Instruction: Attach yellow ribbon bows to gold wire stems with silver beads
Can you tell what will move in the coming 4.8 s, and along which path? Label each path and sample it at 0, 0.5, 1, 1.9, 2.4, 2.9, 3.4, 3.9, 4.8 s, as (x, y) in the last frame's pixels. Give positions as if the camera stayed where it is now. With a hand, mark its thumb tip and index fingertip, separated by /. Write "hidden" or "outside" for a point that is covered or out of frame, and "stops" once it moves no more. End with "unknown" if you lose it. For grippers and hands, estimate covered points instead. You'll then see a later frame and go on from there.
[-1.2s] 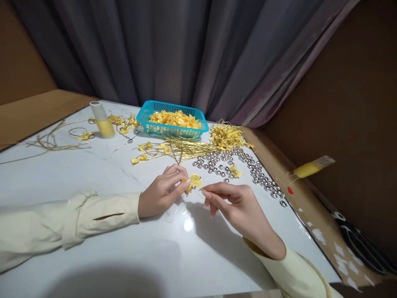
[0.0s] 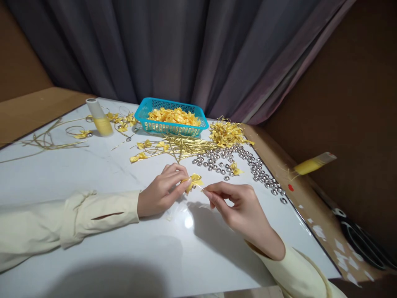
yellow ribbon bow with gold loop and silver bead: (194, 181) (194, 182) (195, 183) (198, 187) (198, 194) (197, 203) (198, 206) (198, 205) (196, 186)
sewing needle with thread: (200, 189) (201, 190) (202, 192) (206, 192) (206, 189) (207, 187) (207, 184) (206, 185) (204, 195)
left hand: (188, 182)/(188, 192) (189, 182)/(189, 193) (189, 184)/(188, 194) (194, 185)/(191, 202) (196, 190)/(188, 206) (196, 199)/(189, 211) (196, 203)/(188, 214) (196, 202)/(189, 212) (193, 185)/(191, 198)
right hand: (208, 192)/(202, 200) (206, 193)/(202, 202) (208, 193)/(203, 202) (208, 191)/(209, 200) (231, 182)/(229, 181) (208, 202)/(204, 204) (204, 205)/(203, 207) (205, 204)/(206, 204) (206, 195)/(206, 207)

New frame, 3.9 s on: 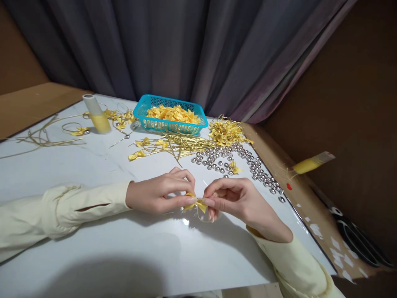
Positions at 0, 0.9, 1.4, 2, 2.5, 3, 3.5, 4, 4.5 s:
yellow ribbon bow with gold loop and silver bead: (197, 204) (195, 184) stops
sewing needle with thread: (205, 184) (203, 194) (204, 192) (203, 192) (204, 197) (201, 194) (203, 193) hidden hidden
left hand: (195, 200)/(187, 211) (192, 183)/(190, 196) (190, 183)/(190, 197) (191, 184)/(191, 196) (191, 185)/(190, 196) (192, 184)/(190, 197) (194, 184)/(191, 201) stops
right hand: (204, 203)/(204, 203) (205, 193)/(205, 205) (206, 191)/(207, 205) (203, 190)/(207, 203) (202, 193)/(209, 205) (204, 191)/(207, 204) stops

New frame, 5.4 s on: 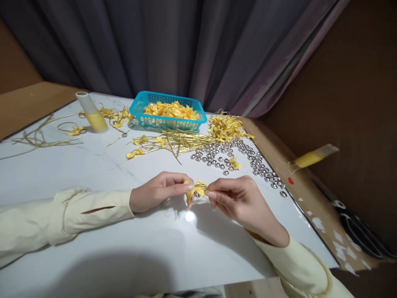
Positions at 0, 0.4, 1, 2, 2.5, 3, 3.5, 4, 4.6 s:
yellow ribbon bow with gold loop and silver bead: (197, 190) (196, 192) (195, 189) (192, 184) (194, 187) (196, 186) (196, 197) (193, 215) (192, 212)
left hand: (195, 186)/(191, 204) (195, 188)/(190, 205) (193, 185)/(190, 200) (192, 180)/(188, 194) (192, 186)/(189, 197) (193, 182)/(193, 193) (196, 193)/(193, 204) (197, 208)/(184, 213) (199, 208)/(186, 216)
right hand: (208, 192)/(208, 205) (210, 194)/(206, 206) (218, 196)/(204, 201) (201, 189)/(196, 199) (203, 187)/(203, 178) (202, 188)/(198, 187) (198, 185)/(201, 190) (188, 200)/(205, 213) (199, 186)/(214, 202)

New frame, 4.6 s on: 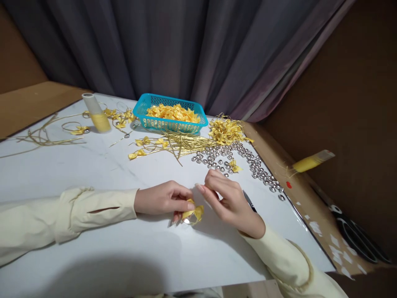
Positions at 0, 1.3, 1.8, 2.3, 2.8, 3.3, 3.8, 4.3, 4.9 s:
yellow ribbon bow with gold loop and silver bead: (193, 213) (191, 216) (190, 218) (193, 211) (196, 206) (196, 203) (198, 202) (197, 195) (199, 194)
sewing needle with thread: (197, 185) (201, 209) (237, 196) (231, 165) (203, 191) hidden hidden hidden hidden
left hand: (200, 209)/(187, 216) (200, 214)/(183, 218) (192, 216)/(181, 221) (199, 207)/(184, 215) (201, 203)/(189, 213) (199, 196)/(192, 213) (200, 198)/(191, 213) (202, 202)/(195, 209) (199, 202)/(196, 189)
right hand: (200, 187)/(215, 203) (213, 207)/(200, 198) (242, 198)/(240, 178) (245, 172)/(242, 170) (206, 190)/(207, 194) (200, 202)/(202, 205) (200, 203)/(202, 204) (200, 197)/(202, 191) (201, 195)/(202, 194)

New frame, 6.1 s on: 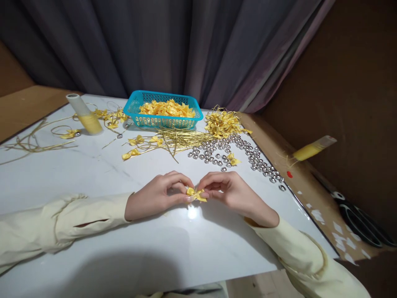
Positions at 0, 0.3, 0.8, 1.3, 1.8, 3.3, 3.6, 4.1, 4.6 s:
left hand: (194, 198)/(193, 192) (192, 196)/(192, 192) (191, 198)/(190, 193) (192, 200)/(186, 194) (195, 208)/(198, 202) (196, 197)/(190, 185) (193, 197)/(190, 186) (194, 192)/(192, 189) (195, 188)/(191, 186)

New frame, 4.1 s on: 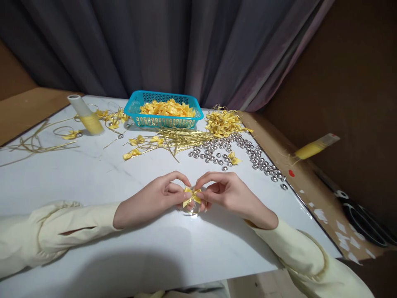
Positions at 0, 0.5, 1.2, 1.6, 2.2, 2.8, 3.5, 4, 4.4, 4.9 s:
left hand: (194, 192)/(193, 188) (195, 188)/(192, 186) (194, 193)/(189, 188) (194, 194)/(190, 189) (194, 190)/(190, 189) (195, 188)/(189, 189) (192, 188)/(187, 190) (192, 189)/(186, 192) stops
right hand: (196, 195)/(196, 193) (196, 193)/(195, 195) (198, 193)/(193, 194) (198, 192)/(193, 192) (198, 192)/(192, 194) (200, 192)/(191, 196) (197, 193)/(191, 194) (195, 192)/(191, 195) (195, 193)/(191, 196) (206, 180)/(202, 181)

